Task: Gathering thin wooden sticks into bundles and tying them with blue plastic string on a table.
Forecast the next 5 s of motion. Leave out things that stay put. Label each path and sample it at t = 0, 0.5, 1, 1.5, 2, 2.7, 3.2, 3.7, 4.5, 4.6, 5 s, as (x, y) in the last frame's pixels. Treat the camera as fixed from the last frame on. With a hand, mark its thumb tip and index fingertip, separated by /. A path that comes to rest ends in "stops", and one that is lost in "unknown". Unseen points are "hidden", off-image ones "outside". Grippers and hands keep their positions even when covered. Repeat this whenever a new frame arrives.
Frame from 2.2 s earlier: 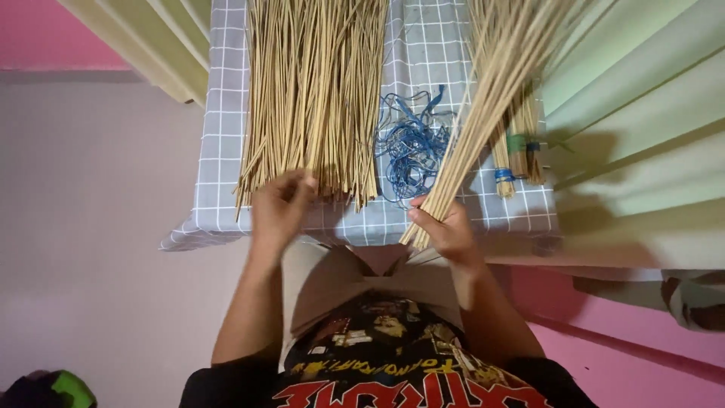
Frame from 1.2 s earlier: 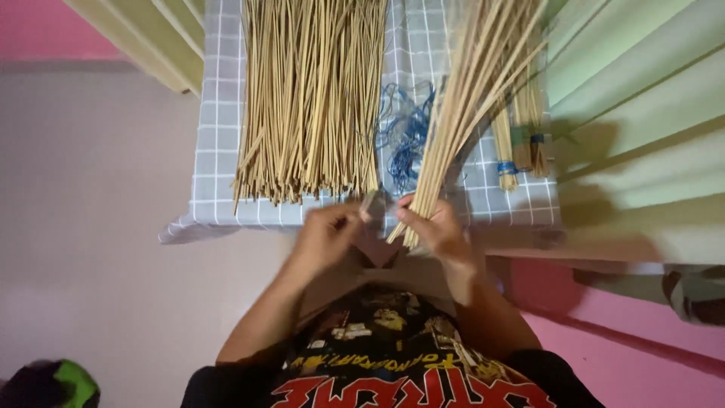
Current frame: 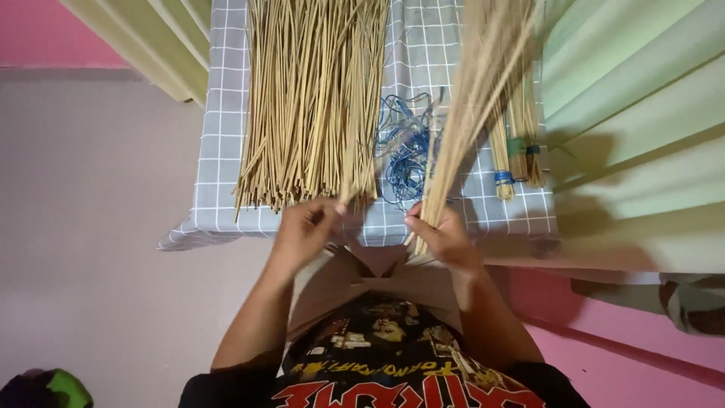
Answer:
bunch of thin wooden sticks: (462, 122) (487, 113) (492, 109) (485, 100) (449, 107) (476, 109) (444, 113) (447, 117) (432, 113) stops
single thin wooden stick: (356, 108) (336, 72) hidden hidden hidden hidden hidden hidden hidden hidden hidden
single thin wooden stick: hidden hidden hidden hidden hidden hidden (395, 148) (406, 115) hidden hidden hidden
left hand: (336, 214)/(345, 212) (292, 157)/(300, 163) (292, 157)/(296, 161) (300, 160)/(291, 164) (387, 241)/(388, 229) (299, 170)/(295, 168) (400, 243)/(394, 233) (383, 233)/(390, 231) (398, 245)/(394, 229) (401, 248)/(393, 230) (375, 232)/(379, 225)
right hand: (406, 220)/(406, 214) (422, 213)/(425, 208) (421, 214)/(424, 210) (415, 211)/(417, 207) (390, 219)/(394, 210) (419, 205)/(420, 205) (392, 201)/(390, 213) (389, 197)/(397, 222) (389, 199)/(380, 213) (391, 200)/(379, 209) (395, 198)/(398, 223)

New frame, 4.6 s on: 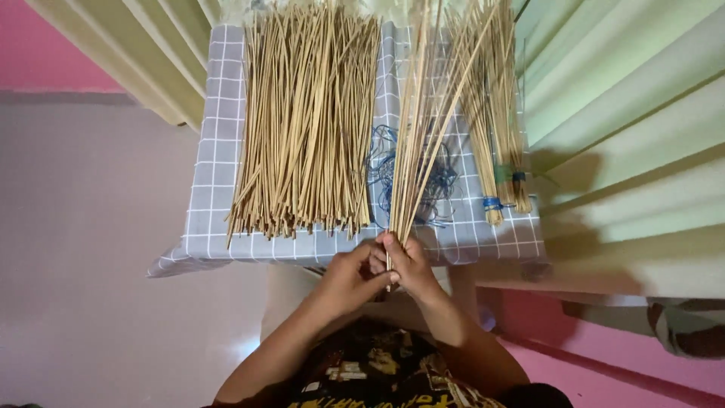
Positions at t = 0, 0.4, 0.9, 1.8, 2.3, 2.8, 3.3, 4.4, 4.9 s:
bunch of thin wooden sticks: (419, 145) (423, 143) (521, 136) (490, 149) (470, 148) (443, 142) (458, 150) (478, 146) (450, 151)
single thin wooden stick: hidden (409, 162) (322, 101) hidden hidden hidden hidden hidden hidden
left hand: (393, 279)/(385, 260) (367, 261)/(371, 254) (269, 192)/(267, 187) (303, 186)/(298, 191) (326, 208)/(317, 205) (360, 242)/(365, 254) (380, 242)/(370, 249) (334, 190)/(319, 207) unknown
right hand: (382, 229)/(371, 237) (387, 227)/(390, 251) (456, 212)/(449, 242) (442, 229)/(434, 258) (421, 229)/(415, 250) (406, 219)/(402, 247) (411, 230)/(410, 252) (436, 218)/(432, 243) (426, 228)/(425, 253)

